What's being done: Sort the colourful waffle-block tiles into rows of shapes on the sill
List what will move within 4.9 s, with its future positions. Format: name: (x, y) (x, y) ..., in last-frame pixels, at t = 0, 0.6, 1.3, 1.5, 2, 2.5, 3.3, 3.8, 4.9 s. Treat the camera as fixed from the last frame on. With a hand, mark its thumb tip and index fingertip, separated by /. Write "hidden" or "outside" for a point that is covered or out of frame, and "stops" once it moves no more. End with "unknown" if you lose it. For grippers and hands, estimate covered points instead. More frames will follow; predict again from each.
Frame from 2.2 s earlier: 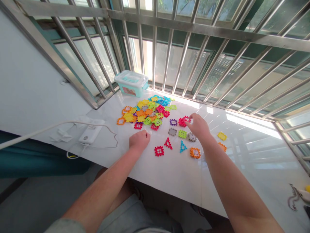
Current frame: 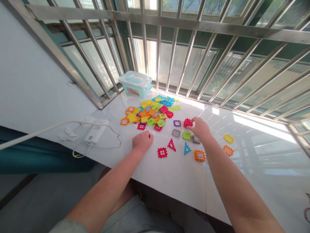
left hand: (149, 135)/(148, 137) (149, 135)/(149, 137) (153, 134)/(148, 127) (153, 134)/(149, 130) (152, 134)/(148, 128) (151, 134)/(148, 136) stops
right hand: (187, 126)/(191, 123) (167, 157)/(170, 160) (163, 169)/(166, 174) stops

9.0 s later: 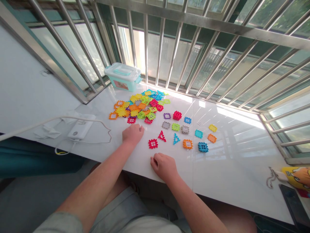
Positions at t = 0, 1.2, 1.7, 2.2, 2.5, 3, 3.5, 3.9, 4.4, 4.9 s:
red square waffle tile: (153, 144) (153, 144) (153, 144) (153, 144) (153, 144) (153, 144) (153, 144) (153, 144) (154, 145) (166, 156)
red square waffle tile: (132, 120) (132, 120) (132, 120) (132, 120) (132, 120) (137, 126) (140, 142) stops
left hand: (141, 127)/(139, 130) (141, 127)/(139, 131) (141, 127)/(139, 130) (141, 127)/(139, 130) (141, 127)/(139, 129) (142, 127)/(138, 126) (135, 122)/(138, 127) (141, 124)/(139, 131) stops
right hand: (153, 158)/(157, 163) (153, 158)/(157, 163) (153, 158)/(157, 163) (153, 158)/(157, 163) (153, 158)/(156, 162) (153, 158)/(156, 162) (153, 158)/(156, 162) (148, 164)/(143, 153) (149, 158)/(149, 146) (163, 164)/(163, 156)

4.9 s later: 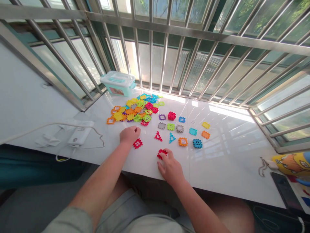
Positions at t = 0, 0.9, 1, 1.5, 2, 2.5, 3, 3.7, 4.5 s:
red square waffle tile: (162, 154) (165, 155) (165, 154) (165, 154) (165, 154) (168, 135) (172, 114) stops
right hand: (160, 162)/(160, 154) (165, 160)/(168, 154) (165, 159)/(168, 154) (166, 160)/(168, 157) (169, 159)/(167, 159) (170, 139)/(171, 139) (172, 116)/(174, 117) (171, 116)/(174, 117) (143, 152)/(141, 149)

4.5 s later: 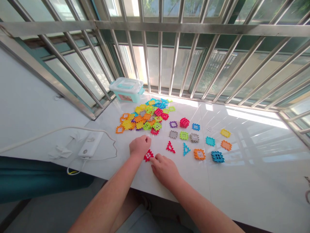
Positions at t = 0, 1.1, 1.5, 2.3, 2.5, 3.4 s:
red square waffle tile: (148, 155) (161, 164) (173, 144) (185, 121) stops
right hand: (154, 166)/(153, 163) (165, 172)/(165, 166) (174, 149)/(178, 147) (184, 124)/(189, 124) (184, 124)/(188, 124) (202, 171)/(204, 171)

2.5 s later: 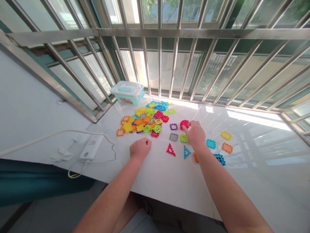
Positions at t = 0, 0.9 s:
right hand: (184, 126)/(189, 127) (203, 175)/(204, 175)

